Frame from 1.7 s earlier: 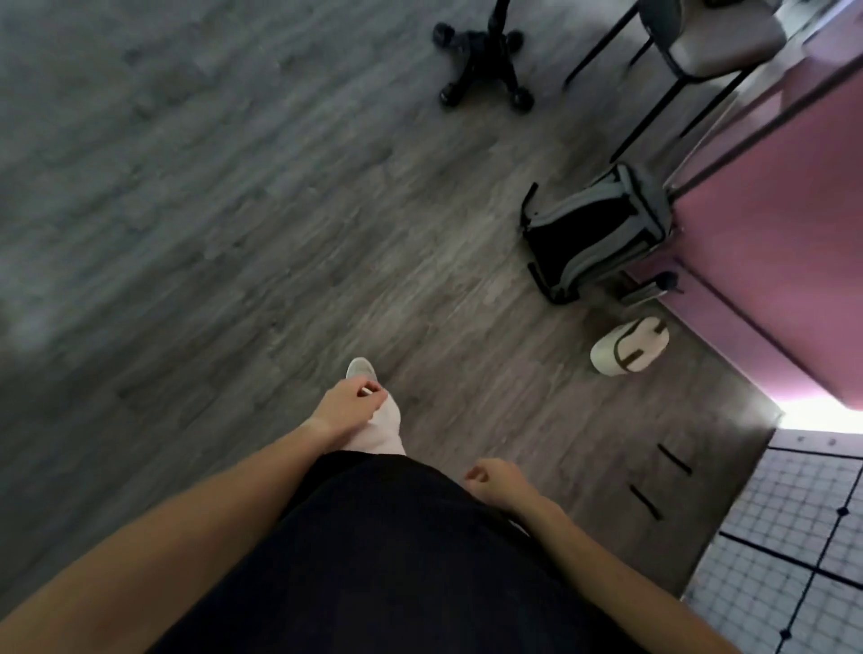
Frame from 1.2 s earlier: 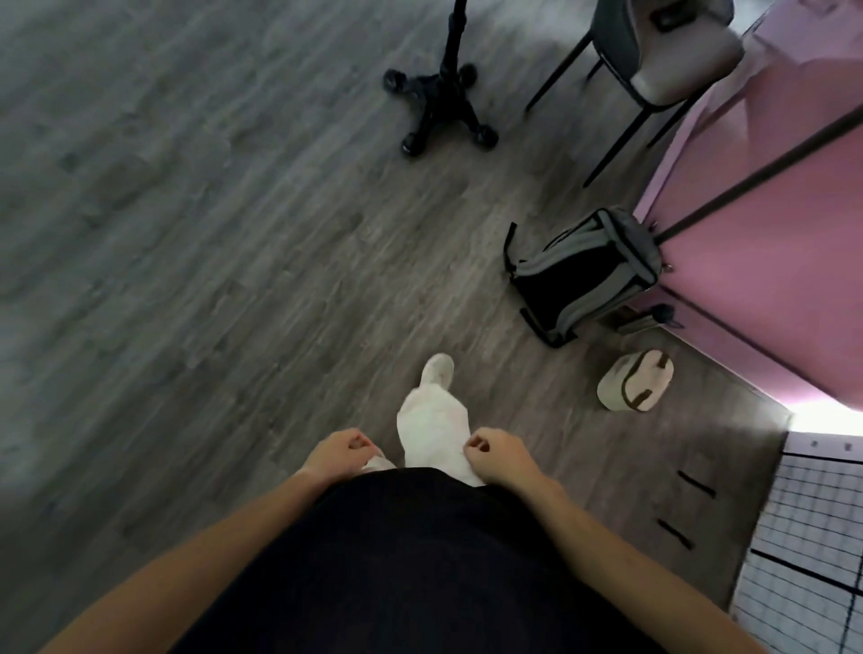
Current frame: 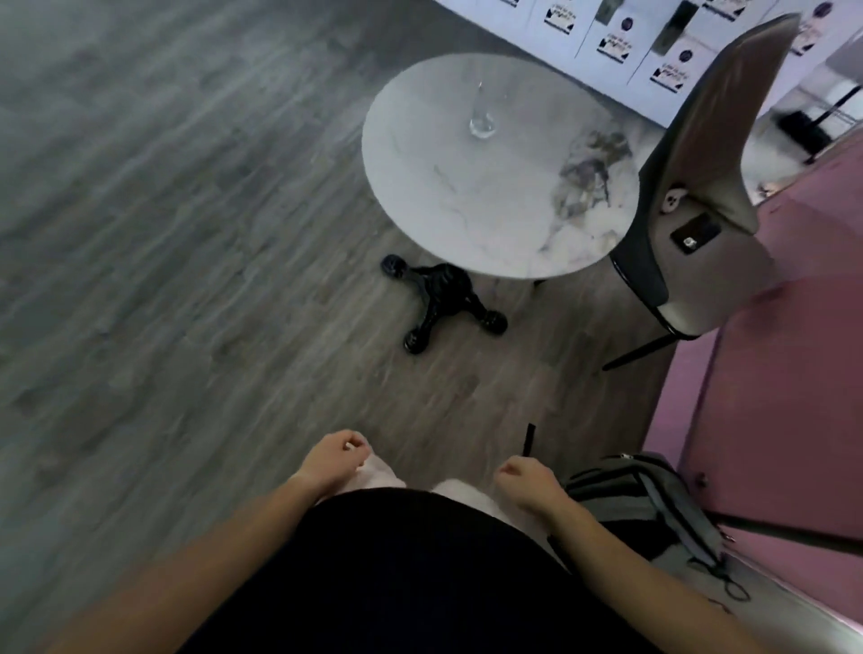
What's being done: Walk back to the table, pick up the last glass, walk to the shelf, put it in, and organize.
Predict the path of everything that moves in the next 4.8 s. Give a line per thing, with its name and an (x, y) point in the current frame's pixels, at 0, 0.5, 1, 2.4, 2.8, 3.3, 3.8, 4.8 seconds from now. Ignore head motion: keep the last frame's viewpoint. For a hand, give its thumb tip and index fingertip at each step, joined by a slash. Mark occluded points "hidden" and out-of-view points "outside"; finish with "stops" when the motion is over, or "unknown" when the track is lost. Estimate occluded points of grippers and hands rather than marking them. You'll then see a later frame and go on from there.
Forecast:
clear drinking glass: (483, 111) (483, 111) (483, 111) outside hidden hidden hidden hidden
left hand: (367, 452)/(367, 457) (409, 284)/(409, 285) (469, 144)/(463, 141) outside unknown
right hand: (499, 476)/(510, 492) (469, 290)/(469, 292) (501, 132)/(504, 116) outside unknown

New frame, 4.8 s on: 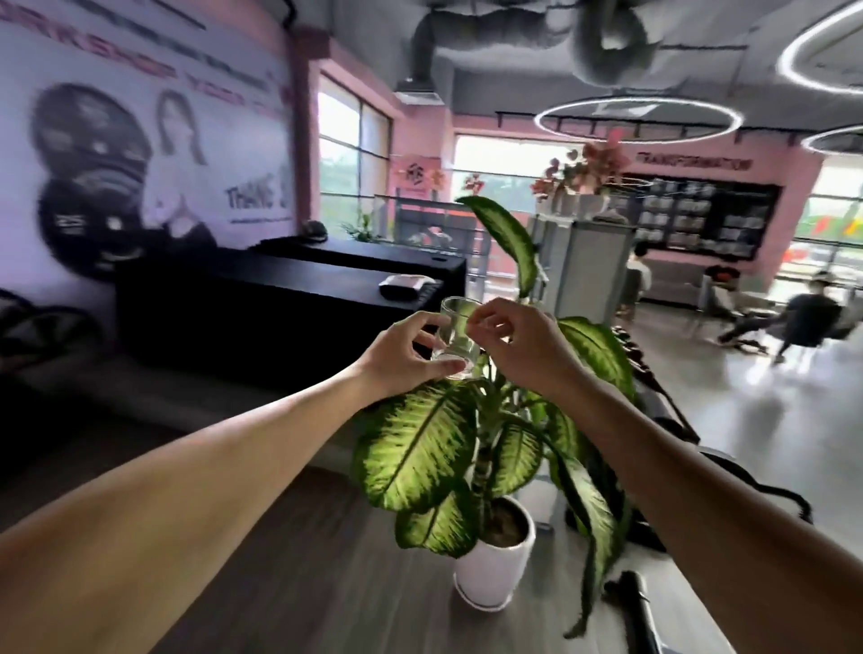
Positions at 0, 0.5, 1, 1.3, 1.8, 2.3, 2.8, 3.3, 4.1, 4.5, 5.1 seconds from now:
clear drinking glass: (458, 337) (369, 300) (350, 266) (332, 246) (256, 226) (148, 205) (69, 205) outside outside outside outside
left hand: (465, 365)/(452, 321) (377, 318)/(366, 292) (356, 278)/(350, 262) (337, 257)/(331, 245) (262, 235)/(248, 225) (155, 215)/(137, 205) (75, 215)/(52, 205) outside outside outside outside
right hand: (467, 328)/(467, 326) (374, 294)/(374, 295) (353, 260)/(354, 261) (335, 244)/(335, 244) (257, 224)/(257, 224) (149, 203)/(147, 203) (68, 202)/(66, 202) outside outside outside outside

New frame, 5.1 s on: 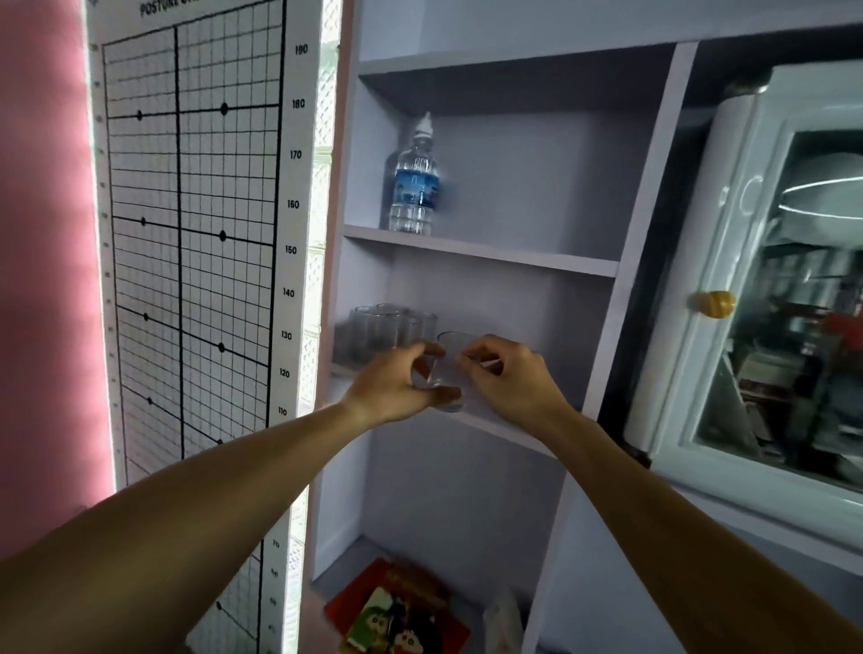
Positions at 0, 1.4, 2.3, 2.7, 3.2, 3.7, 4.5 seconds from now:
clear drinking glass: (452, 371) (415, 332) (451, 341) (455, 342) (451, 335) stops
clear drinking glass: (369, 334) (369, 334) (369, 334) (369, 334) (369, 334) (363, 342) (509, 379)
left hand: (461, 390)/(444, 350) (411, 356)/(405, 358) (452, 368)/(447, 366) (453, 373)/(462, 362) (404, 368)/(393, 372) (352, 360)/(365, 348) (493, 399)/(498, 380)
right hand: (462, 358)/(461, 359) (430, 328)/(423, 319) (465, 342)/(478, 334) (478, 348)/(488, 335) (428, 337)/(423, 328) (378, 324)/(379, 323) (518, 349)/(517, 358)

